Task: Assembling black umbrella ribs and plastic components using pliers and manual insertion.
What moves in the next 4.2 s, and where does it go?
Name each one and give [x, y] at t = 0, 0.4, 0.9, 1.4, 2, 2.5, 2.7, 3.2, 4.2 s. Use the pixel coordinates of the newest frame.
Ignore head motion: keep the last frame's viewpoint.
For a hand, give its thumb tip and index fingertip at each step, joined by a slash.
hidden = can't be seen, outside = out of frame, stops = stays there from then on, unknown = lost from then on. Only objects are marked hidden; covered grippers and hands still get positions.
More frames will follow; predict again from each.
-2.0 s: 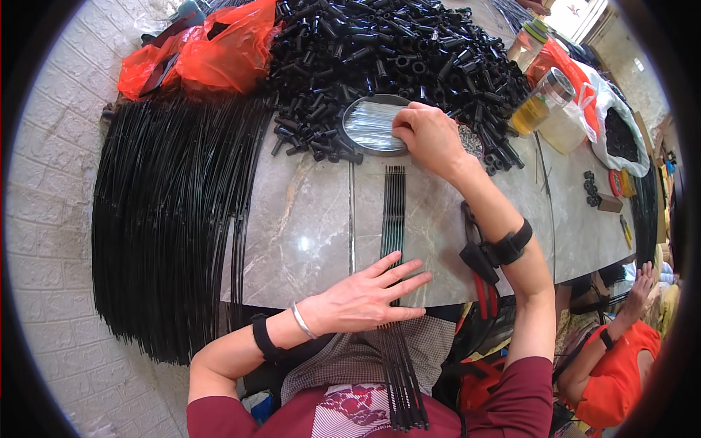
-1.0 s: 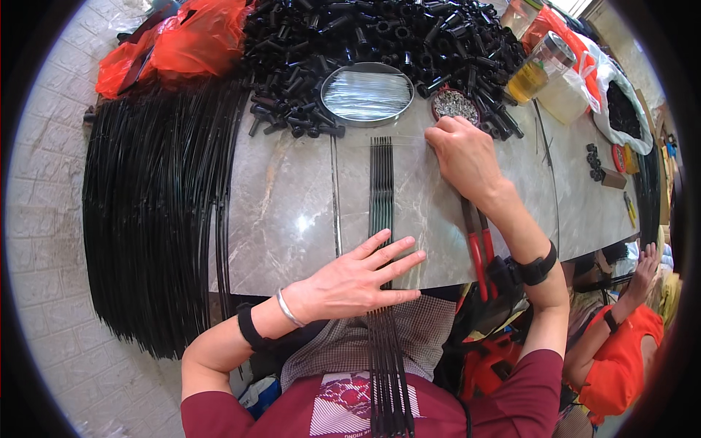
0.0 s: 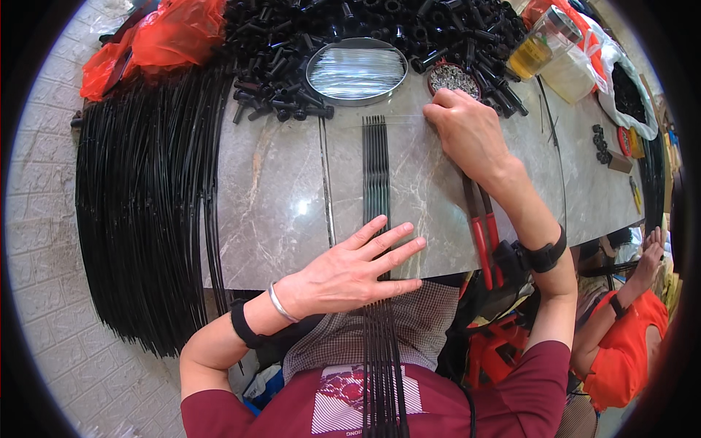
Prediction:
bundle of black umbrella ribs: [377, 243] [377, 243] [377, 243] [377, 242] [380, 243] [381, 241] [381, 240] [379, 232] [368, 317]
thin silver wire pin: [403, 116] [401, 115] [399, 115] [386, 115] [370, 114] [371, 115] [370, 116] [364, 136] [364, 136]
right hand: [442, 121]/[439, 120] [443, 121]/[440, 119] [444, 120]/[439, 119] [430, 122]/[427, 121] [412, 117]/[403, 111] [422, 128]/[407, 115] [418, 130]/[404, 116] [412, 385]/[372, 307] [381, 395]/[372, 385]

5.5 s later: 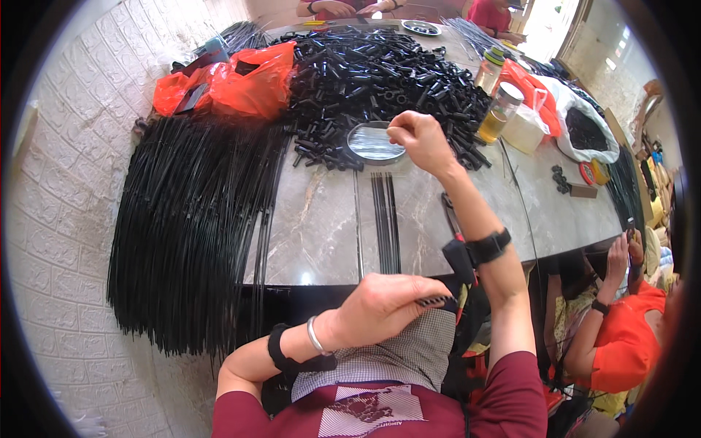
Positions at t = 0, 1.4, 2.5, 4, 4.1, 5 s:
thin silver wire pin: [378, 136] [458, 282] [449, 291] [414, 297] [405, 298] [433, 283]
left hand: [430, 306]/[444, 291] [421, 283]/[436, 275] [425, 290]/[443, 275] [417, 295]/[435, 276] [416, 296]/[433, 278] [406, 289]/[407, 282]
right hand: [391, 133]/[390, 130] [488, 293]/[483, 283] [476, 297]/[470, 292] [424, 307]/[420, 293] [419, 307]/[415, 294] [450, 322]/[451, 241]

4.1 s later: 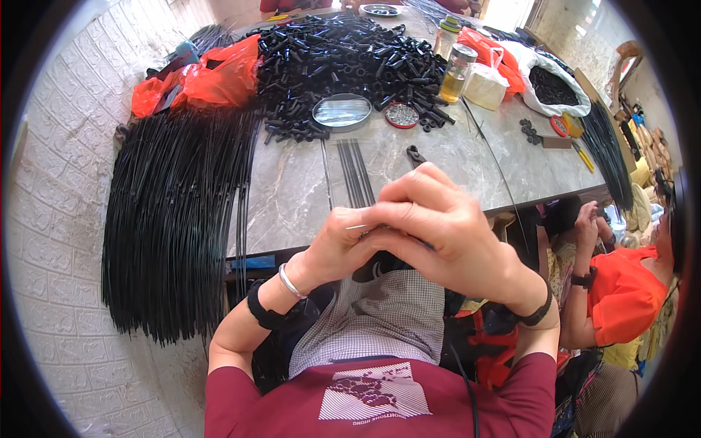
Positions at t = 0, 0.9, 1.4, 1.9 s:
thin silver wire pin: [370, 226] [413, 240] [435, 263] [432, 270]
left hand: [390, 239]/[404, 218] [387, 248]/[387, 242] [379, 252]/[387, 245] [380, 253]/[387, 246]
right hand: [387, 235]/[378, 218] [412, 231]/[403, 161] [382, 144]/[373, 133] [374, 141]/[371, 139]

